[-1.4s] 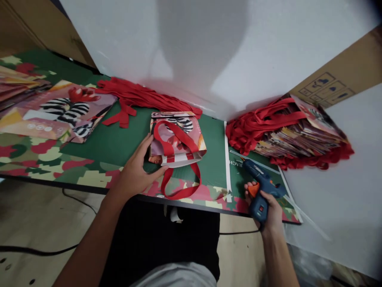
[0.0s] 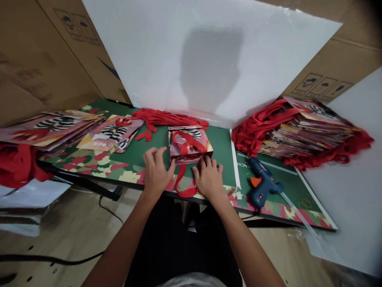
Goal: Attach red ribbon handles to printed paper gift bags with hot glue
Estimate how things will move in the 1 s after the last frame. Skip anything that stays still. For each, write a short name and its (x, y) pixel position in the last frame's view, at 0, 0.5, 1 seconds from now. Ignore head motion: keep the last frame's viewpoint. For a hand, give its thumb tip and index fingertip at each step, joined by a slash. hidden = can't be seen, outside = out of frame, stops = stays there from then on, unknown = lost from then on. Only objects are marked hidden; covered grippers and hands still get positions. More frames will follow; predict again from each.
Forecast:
left hand: (173, 161)/(167, 147) (181, 173)/(186, 162) (183, 172)/(185, 161)
right hand: (195, 166)/(200, 158) (188, 169)/(186, 160) (189, 171)/(183, 160)

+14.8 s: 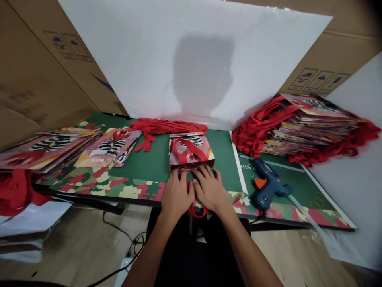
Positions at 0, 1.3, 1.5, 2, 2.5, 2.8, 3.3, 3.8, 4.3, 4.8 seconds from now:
pink zebra gift bag with red handles: (191, 151) (191, 158) (191, 158) (193, 160) (197, 165) (198, 167) (196, 167) (197, 172) (196, 169) (196, 167)
left hand: (189, 182)/(189, 173) (179, 149)/(176, 151) (179, 153)/(177, 151) (181, 149)/(179, 144) (183, 146)/(182, 149) (185, 150)/(183, 151) (184, 159)/(185, 153) (193, 172)/(195, 168) (193, 167)/(194, 164) (192, 168)/(196, 167)
right hand: (196, 180)/(191, 172) (206, 157)/(202, 151) (206, 160)/(206, 149) (207, 165)/(202, 155) (204, 159)/(201, 150) (212, 161)/(215, 153) (207, 167)/(206, 159) (198, 183)/(197, 174) (201, 168)/(202, 176) (199, 166)/(200, 170)

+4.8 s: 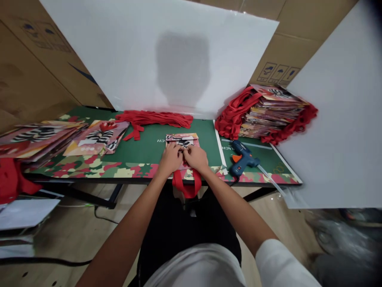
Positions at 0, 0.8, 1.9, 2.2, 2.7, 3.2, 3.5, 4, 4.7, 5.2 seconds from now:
pink zebra gift bag with red handles: (183, 151) (183, 153) (186, 151) (230, 117) (277, 89) (273, 86) stops
pink zebra gift bag without handles: (97, 137) (97, 137) (97, 137) (97, 137) (97, 137) (97, 137) (97, 137) (94, 137) (187, 153) (188, 153)
left hand: (179, 152)/(183, 151) (182, 152)/(185, 150) (167, 147)/(165, 146) (171, 148)/(170, 148) (178, 152)/(176, 154) (179, 153)/(181, 157) (168, 150)/(172, 150) (114, 146)/(110, 143) (160, 165)/(168, 158) (199, 183)/(195, 163)
right hand: (185, 149)/(186, 153) (181, 152)/(186, 152) (198, 156)/(198, 155) (249, 128)/(245, 130) (280, 88)/(277, 91) (277, 94)/(267, 113) (204, 158)/(209, 169) (190, 169)/(189, 173) (205, 166)/(203, 161) (245, 170)/(243, 165)

